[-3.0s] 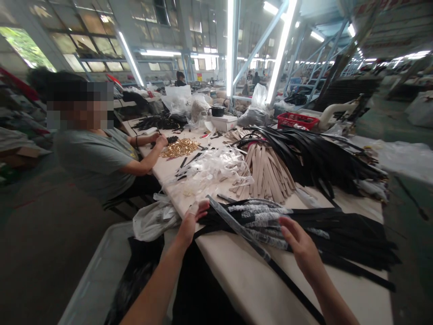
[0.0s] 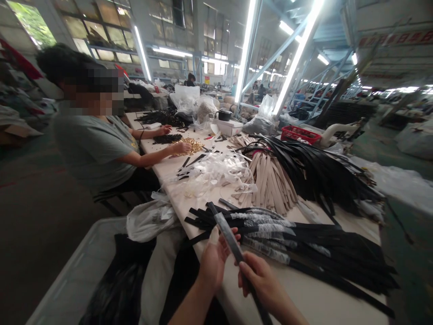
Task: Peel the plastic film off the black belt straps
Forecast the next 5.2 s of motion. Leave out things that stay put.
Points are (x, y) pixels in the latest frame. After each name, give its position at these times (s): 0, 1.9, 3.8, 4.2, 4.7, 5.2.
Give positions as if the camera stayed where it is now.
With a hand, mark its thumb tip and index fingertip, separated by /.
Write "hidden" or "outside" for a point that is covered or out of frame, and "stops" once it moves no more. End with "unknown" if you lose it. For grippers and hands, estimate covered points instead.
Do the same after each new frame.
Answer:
black belt strap with plastic sleeve: (245, 269) (279, 216) hidden hidden hidden hidden
black belt strap: hidden hidden (339, 295) (293, 307) (273, 308) (275, 310)
clear plastic sleeve: hidden hidden hidden (235, 185) (245, 222) (252, 234)
left hand: (219, 232)/(229, 230) (281, 277)/(270, 278) (234, 203)/(235, 198) (242, 185)/(240, 185) (246, 212)/(244, 213) (240, 222)/(244, 232)

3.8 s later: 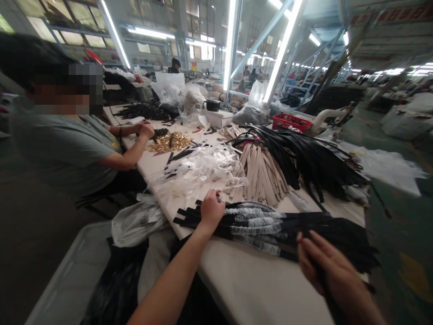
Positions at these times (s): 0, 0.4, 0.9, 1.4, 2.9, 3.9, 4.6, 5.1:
black belt strap: (326, 291) (282, 303) (262, 306) (264, 308) (247, 300) (263, 320) outside (292, 315)
clear plastic sleeve: hidden (223, 182) (233, 220) (241, 232) (222, 240) (228, 240) (237, 242) (224, 254)
left hand: (223, 201)/(224, 195) (230, 181)/(228, 181) (234, 210)/(232, 211) (228, 221)/(233, 231) (236, 265)/(240, 266) (257, 290)/(259, 293) (270, 296)/(269, 295) (270, 274)/(277, 282)
right hand: (303, 244)/(294, 246) (260, 258)/(254, 259) (239, 239)/(240, 229) (239, 250)/(238, 257) (239, 287)/(232, 305) (263, 321)/outside outside outside/(284, 322)

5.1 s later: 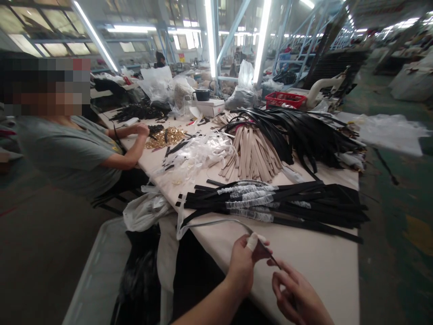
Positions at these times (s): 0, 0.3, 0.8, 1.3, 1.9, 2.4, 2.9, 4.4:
black belt strap: (274, 261) (269, 264) (263, 277) (253, 264) (254, 265) (247, 264) (249, 262) (276, 197)
clear plastic sleeve: (215, 222) (239, 215) (237, 220) (223, 207) (230, 218) (227, 218) (228, 220) (246, 240)
left hand: (254, 232)/(262, 238) (259, 239)/(265, 250) (255, 244)/(260, 250) (244, 236)/(251, 241) (241, 233)/(249, 233) (233, 227)/(239, 228) (231, 222)/(236, 223) (246, 257)/(249, 253)
right hand: (280, 271)/(270, 269) (270, 267)/(265, 278) (258, 265)/(256, 282) (254, 268)/(248, 282) (253, 266)/(249, 281) (248, 265)/(245, 284) (249, 264)/(246, 281) (310, 168)/(313, 169)

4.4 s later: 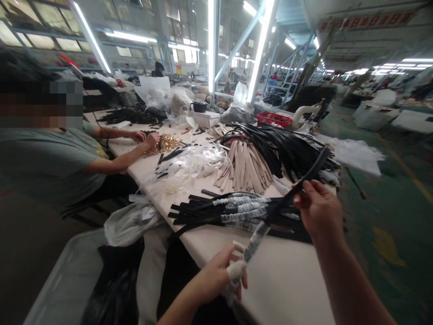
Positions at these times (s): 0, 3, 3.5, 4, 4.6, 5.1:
black belt strap: hidden (246, 257) (247, 288) (258, 296) (255, 308) (261, 311)
clear plastic sleeve: hidden (202, 209) (211, 220) (209, 220) (205, 224) (206, 224)
left hand: (248, 270)/(250, 266) (200, 201)/(204, 200) (208, 199)/(210, 199) (213, 227)/(216, 229) (226, 235)/(232, 236) (234, 242)/(236, 243)
right hand: (305, 184)/(306, 184) (226, 221)/(227, 213) (221, 251)/(222, 256) (235, 248)/(234, 252) (235, 266)/(232, 266) (235, 255)/(234, 258)

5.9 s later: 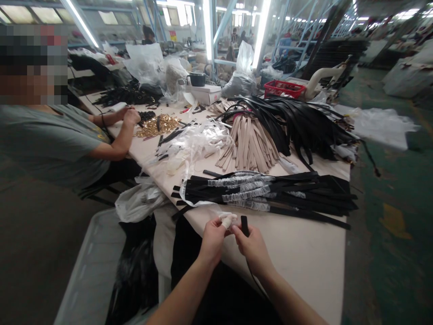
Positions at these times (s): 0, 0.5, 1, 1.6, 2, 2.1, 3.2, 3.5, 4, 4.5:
black belt strap: (253, 275) (246, 271) (251, 268) (254, 270) (246, 260) (245, 259) (241, 255) stops
clear plastic sleeve: (206, 206) (203, 210) (197, 207) (225, 203) (210, 194) (211, 193) (207, 195) (204, 194) (216, 202) (214, 204)
left hand: (234, 219)/(236, 218) (228, 213)/(229, 216) (226, 214)/(229, 218) (240, 225)/(245, 231) (225, 204)/(232, 214) (228, 209)/(238, 222) (226, 214)/(232, 221) (225, 215)/(231, 221) (232, 217)/(239, 223) (225, 214)/(231, 218)
right hand: (233, 226)/(233, 234) (231, 230)/(224, 240) (232, 241)/(228, 249) (241, 238)/(237, 253) (240, 246)/(234, 257) (240, 244)/(236, 259) (238, 248)/(235, 263) (239, 249)/(235, 265) (237, 240)/(233, 253) (235, 244)/(232, 258)

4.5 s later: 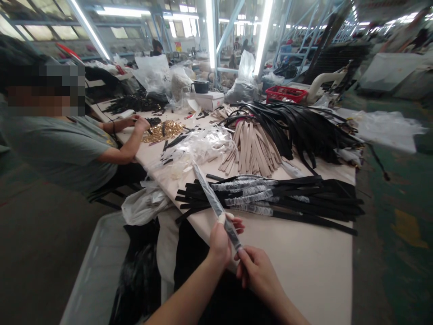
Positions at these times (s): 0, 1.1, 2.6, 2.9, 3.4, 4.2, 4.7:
black belt strap: (242, 256) (245, 258) (298, 192) (269, 189) (256, 183) hidden hidden
clear plastic sleeve: (218, 208) (223, 209) (250, 206) (247, 191) (243, 189) hidden hidden
black belt strap: hidden hidden hidden hidden (287, 143) (275, 139) (272, 252)
left hand: (228, 217)/(234, 221) (236, 233)/(239, 232) (223, 227)/(228, 211) (224, 195)/(228, 187) (240, 209)/(248, 200) (224, 195)/(227, 188) (211, 171)/(210, 173)
right hand: (238, 247)/(236, 262) (244, 239)/(242, 251) (386, 156)/(368, 159) (340, 173)/(346, 173) (284, 147)/(287, 146) (300, 156)/(295, 147) (255, 203)/(253, 208)

